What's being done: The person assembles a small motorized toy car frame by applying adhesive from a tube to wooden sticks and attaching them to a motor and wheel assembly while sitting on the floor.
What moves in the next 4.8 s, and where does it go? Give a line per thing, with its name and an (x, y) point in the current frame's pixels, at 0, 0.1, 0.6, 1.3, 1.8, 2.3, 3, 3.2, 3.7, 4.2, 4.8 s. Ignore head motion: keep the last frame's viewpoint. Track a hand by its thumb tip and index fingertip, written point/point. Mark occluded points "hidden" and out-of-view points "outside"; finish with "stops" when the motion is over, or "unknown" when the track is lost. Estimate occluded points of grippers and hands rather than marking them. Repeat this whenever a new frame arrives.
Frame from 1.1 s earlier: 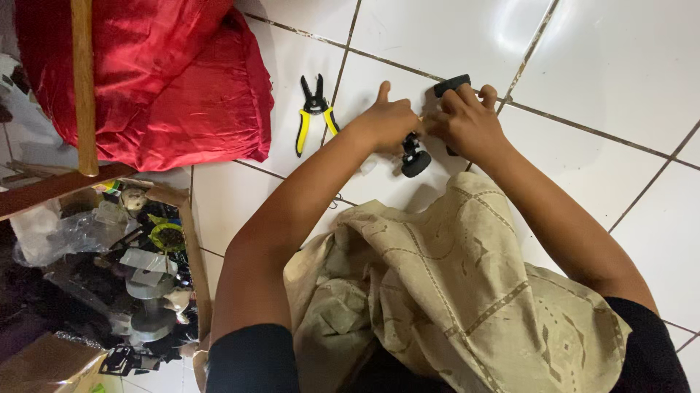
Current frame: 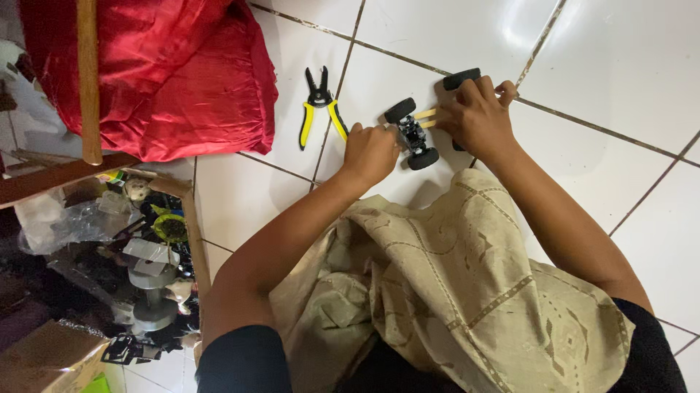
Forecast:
black toy car axle assembly with two wheels: (411, 133) (411, 133) (417, 129) (412, 113) (412, 112) (406, 108) (409, 109) (410, 108) (408, 108) (407, 105) (400, 107)
left hand: (396, 147)/(391, 140) (401, 148)/(396, 141) (412, 144)/(413, 120) (417, 125)/(408, 107) (419, 121)/(404, 98) (418, 111)/(389, 96) (418, 113)/(401, 98) (419, 114)/(406, 105) (416, 113)/(407, 102) (415, 109)/(405, 92) (408, 112)/(400, 91)
right hand: (439, 128)/(444, 113) (438, 128)/(442, 111) (439, 119)/(441, 109) (447, 112)/(449, 106) (446, 115)/(444, 102) (443, 112)/(443, 101) (444, 114)/(442, 99) (440, 117)/(438, 96) (440, 117)/(440, 95) (504, 130)/(509, 116) (508, 143)/(524, 130)

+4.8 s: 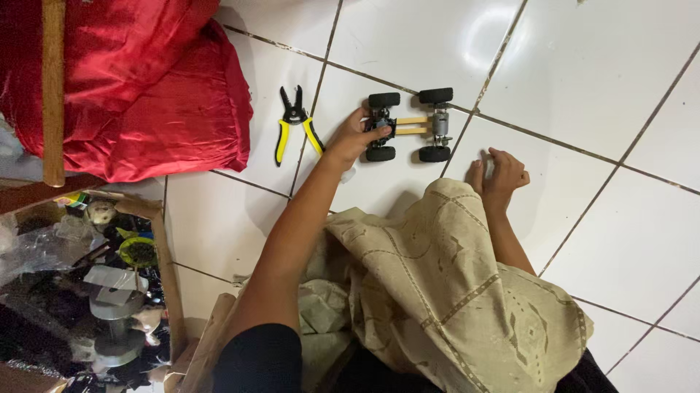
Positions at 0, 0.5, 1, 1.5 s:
right hand: (479, 163)/(493, 151) (473, 131)/(472, 126) (442, 128)/(439, 123) (442, 131)/(440, 122)

